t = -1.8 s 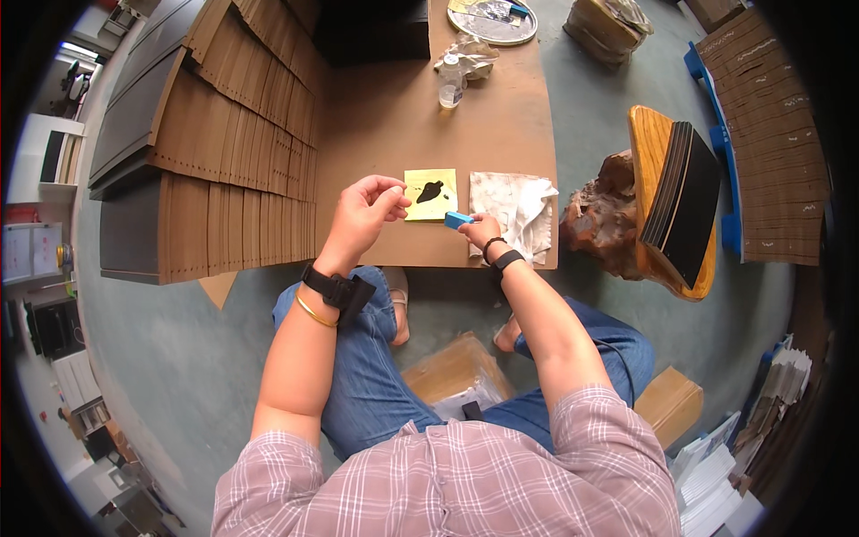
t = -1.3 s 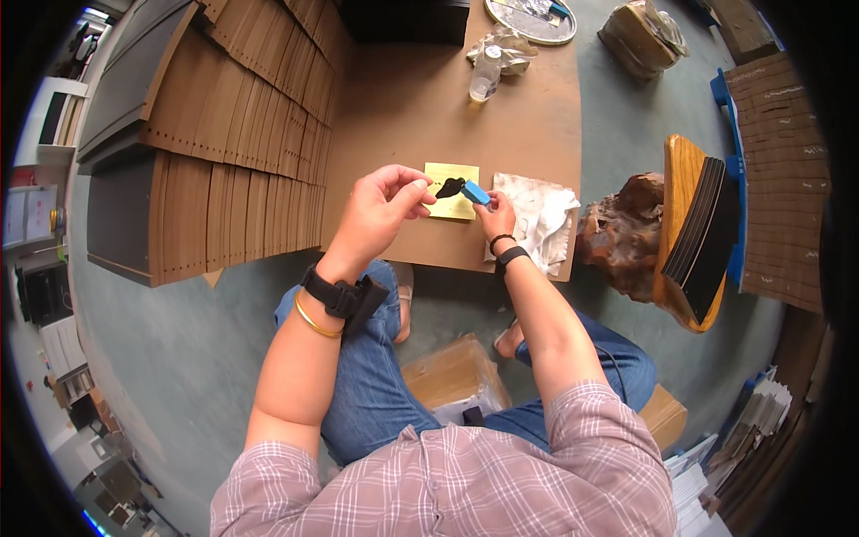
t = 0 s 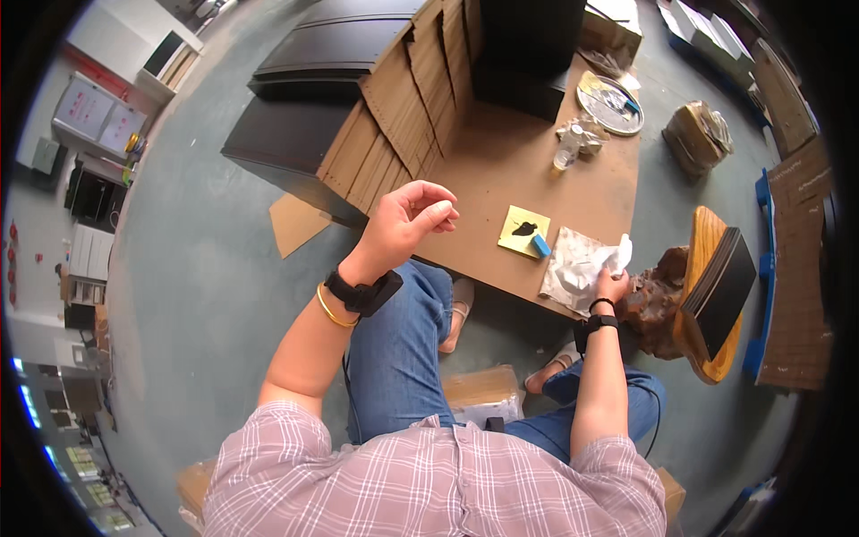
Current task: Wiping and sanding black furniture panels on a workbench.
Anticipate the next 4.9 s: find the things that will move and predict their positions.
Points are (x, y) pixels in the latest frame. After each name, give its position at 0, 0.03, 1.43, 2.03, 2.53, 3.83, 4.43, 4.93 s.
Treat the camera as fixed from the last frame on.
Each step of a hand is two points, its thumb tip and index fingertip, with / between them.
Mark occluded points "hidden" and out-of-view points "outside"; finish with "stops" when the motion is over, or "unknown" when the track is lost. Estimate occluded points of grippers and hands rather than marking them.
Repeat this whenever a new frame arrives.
white wiping cloth: (604, 263) (601, 258) (550, 303) (560, 276) (543, 335) (521, 325) (570, 284) (538, 303)
black furniture panel: (285, 134) (285, 134) (428, 284) (504, 347) (518, 315) (499, 279) (499, 304) (507, 309)
left hand: (441, 204)/(447, 202) (421, 202)/(422, 203) (410, 314)/(415, 284) (464, 371)/(478, 341) (486, 351)/(495, 322) (485, 323)/(488, 300) (468, 316)/(474, 289) (472, 328)/(477, 299)
right hand: (604, 267)/(621, 266) (603, 264)/(621, 262) (533, 333)/(543, 320) (567, 249)/(573, 234) (563, 298)/(584, 277) (516, 302)/(536, 272) (602, 257)/(598, 243) (557, 262)/(561, 247)

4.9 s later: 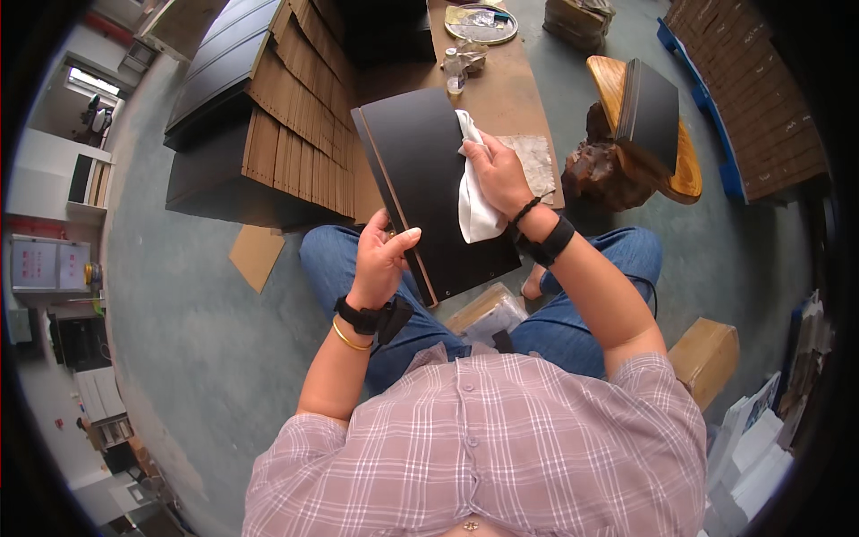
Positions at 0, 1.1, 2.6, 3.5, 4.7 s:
white wiping cloth: (475, 191) (343, 216) (466, 265) (475, 178) (445, 243)
black furniture panel: (432, 191) (429, 180) (425, 181) (438, 201) (438, 169)
left hand: (417, 228)/(412, 205) (412, 249)/(444, 259) (398, 210)/(412, 221) (404, 219)/(413, 242) (437, 229)/(450, 216)
right hand: (469, 145)/(471, 135) (372, 264)/(351, 227) (456, 214)/(466, 221) (447, 171)/(459, 148) (429, 241)/(441, 194)

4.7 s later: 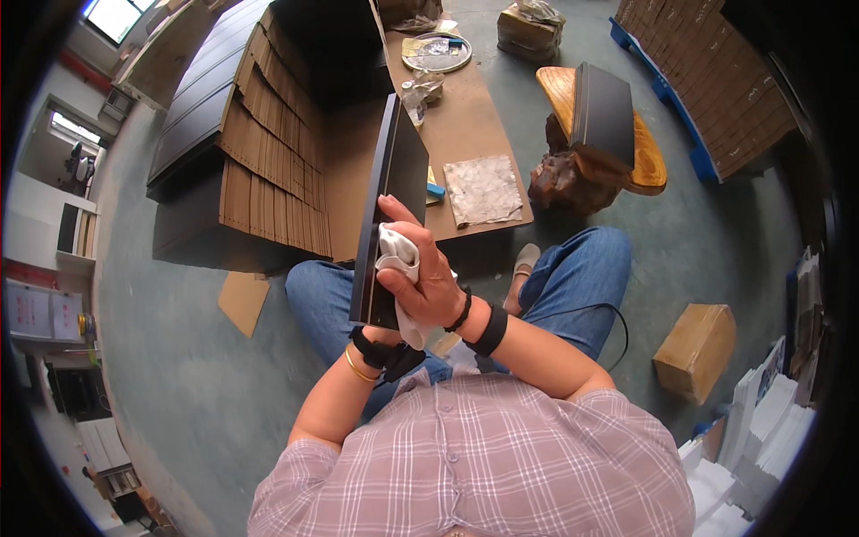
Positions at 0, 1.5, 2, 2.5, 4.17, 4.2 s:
white wiping cloth: (400, 268) (460, 265) (464, 332) (486, 267) (530, 251) (537, 243)
black furniture panel: (393, 201) (417, 224) (380, 204) (381, 200) (548, 112) (557, 110)
left hand: (398, 258)/(412, 244) (389, 248)/(398, 266) (354, 234)/(366, 247) (352, 230)/(371, 231) (426, 184)/(434, 200) (420, 189)/(426, 204)
right hand: (386, 268)/(391, 224) (446, 209)/(445, 216) (438, 303)/(440, 294) (489, 227)/(481, 222) (561, 181)/(558, 199) (571, 177)/(568, 195)

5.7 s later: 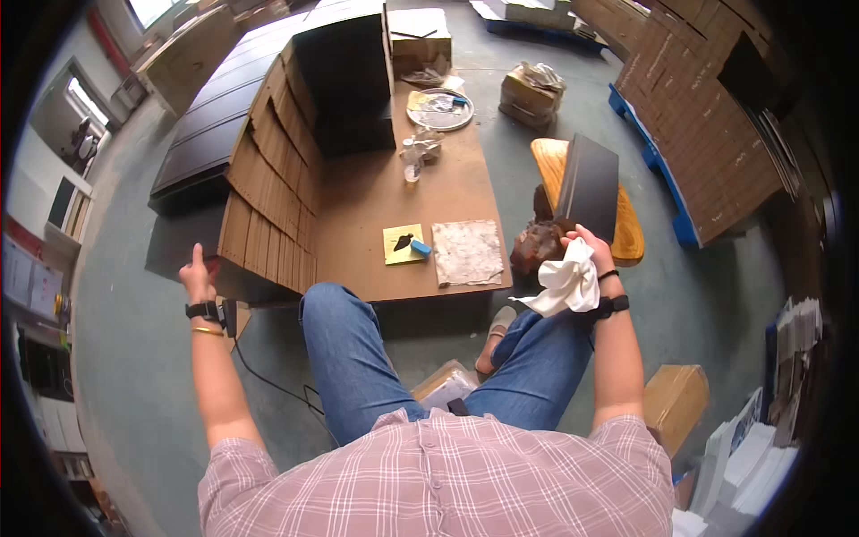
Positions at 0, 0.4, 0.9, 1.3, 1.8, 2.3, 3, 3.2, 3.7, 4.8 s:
white wiping cloth: (566, 282) (507, 321) (490, 271) (415, 296) (449, 246) (467, 246) (461, 245) (501, 258) (448, 255) (474, 260)
black furniture panel: (183, 244) (204, 235) (356, 252) (418, 264) (431, 305) (427, 310) (429, 302) (424, 292) (419, 286) (417, 285)
left hand: (203, 234)/(211, 247) (203, 262)/(208, 259) (338, 289)/(339, 270) (396, 320)/(397, 298) (412, 342)/(413, 323) (403, 339)/(405, 322) (408, 341)/(408, 321) (400, 331)/(399, 315) (409, 336)/(406, 312) (390, 335)/(391, 310)
right hand: (590, 228)/(580, 237) (523, 251)/(506, 262) (540, 204)/(520, 213) (410, 323)/(394, 293) (444, 234)/(451, 212) (471, 240)/(473, 234) (457, 242)/(460, 222) (509, 237)/(510, 243) (426, 288)/(443, 235) (455, 272)/(463, 239)

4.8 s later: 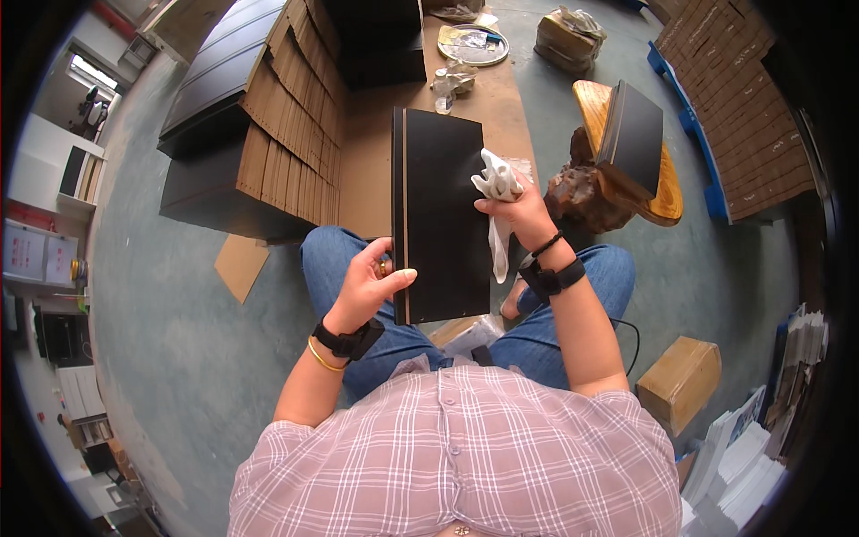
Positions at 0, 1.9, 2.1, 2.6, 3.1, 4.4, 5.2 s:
white wiping cloth: (498, 195) (466, 252) (518, 219) (502, 209) (487, 185) (495, 191) (519, 183)
black furniture panel: (440, 215) (403, 188) (408, 189) (427, 205) (438, 203) (397, 219) (456, 221)
left hand: (409, 275)/(409, 248) (390, 243)/(390, 225) (388, 236)/(386, 217) (403, 260)/(399, 238) (393, 234)/(406, 231) (407, 278)/(424, 296) (417, 247)/(421, 268)
right hand: (478, 207)/(485, 172) (457, 294)/(436, 266) (516, 236)/(515, 214) (498, 194)/(496, 184) (478, 189)/(491, 162) (512, 147)/(501, 157) (520, 149)/(506, 186)

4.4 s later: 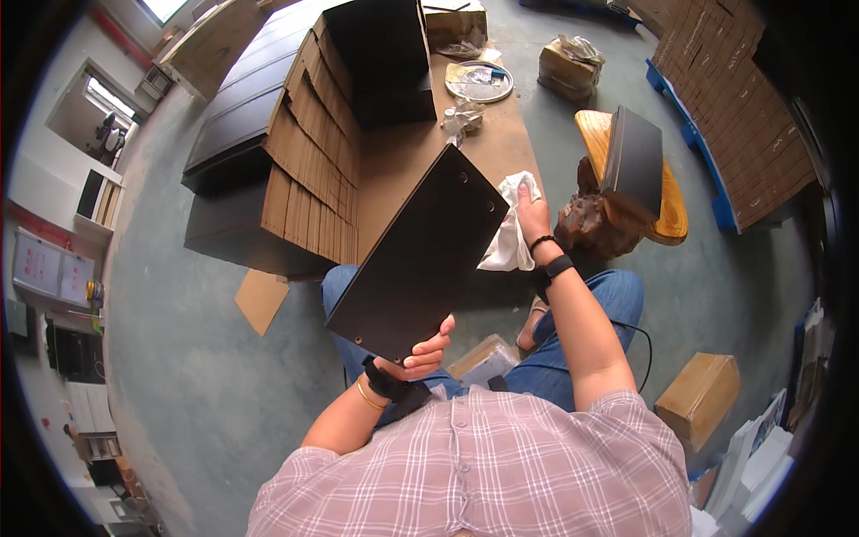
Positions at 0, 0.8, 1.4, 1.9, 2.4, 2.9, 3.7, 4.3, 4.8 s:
white wiping cloth: (511, 226) (533, 218) (521, 249) (420, 216) (492, 209) (474, 284) (514, 320) (528, 301) (515, 306)
black furniture panel: (419, 255) (474, 256) (418, 220) (428, 222) (445, 230) (422, 224) (449, 225) (477, 232) (490, 251)
left hand: (428, 310)/(445, 327) (437, 281)/(441, 301) (386, 252)/(408, 259) (397, 259)/(415, 276) (412, 270)/(414, 296) (392, 266)/(409, 282) (406, 258)/(430, 264) (435, 282)/(443, 286) (446, 271)/(452, 275)
right hand: (526, 182)/(516, 192) (533, 185)/(521, 220) (509, 208)/(527, 188) (412, 262)/(406, 230) (472, 221)/(485, 187) (471, 250)/(476, 249) (518, 260)/(505, 274) (526, 260)/(512, 263) (503, 273)/(510, 260)

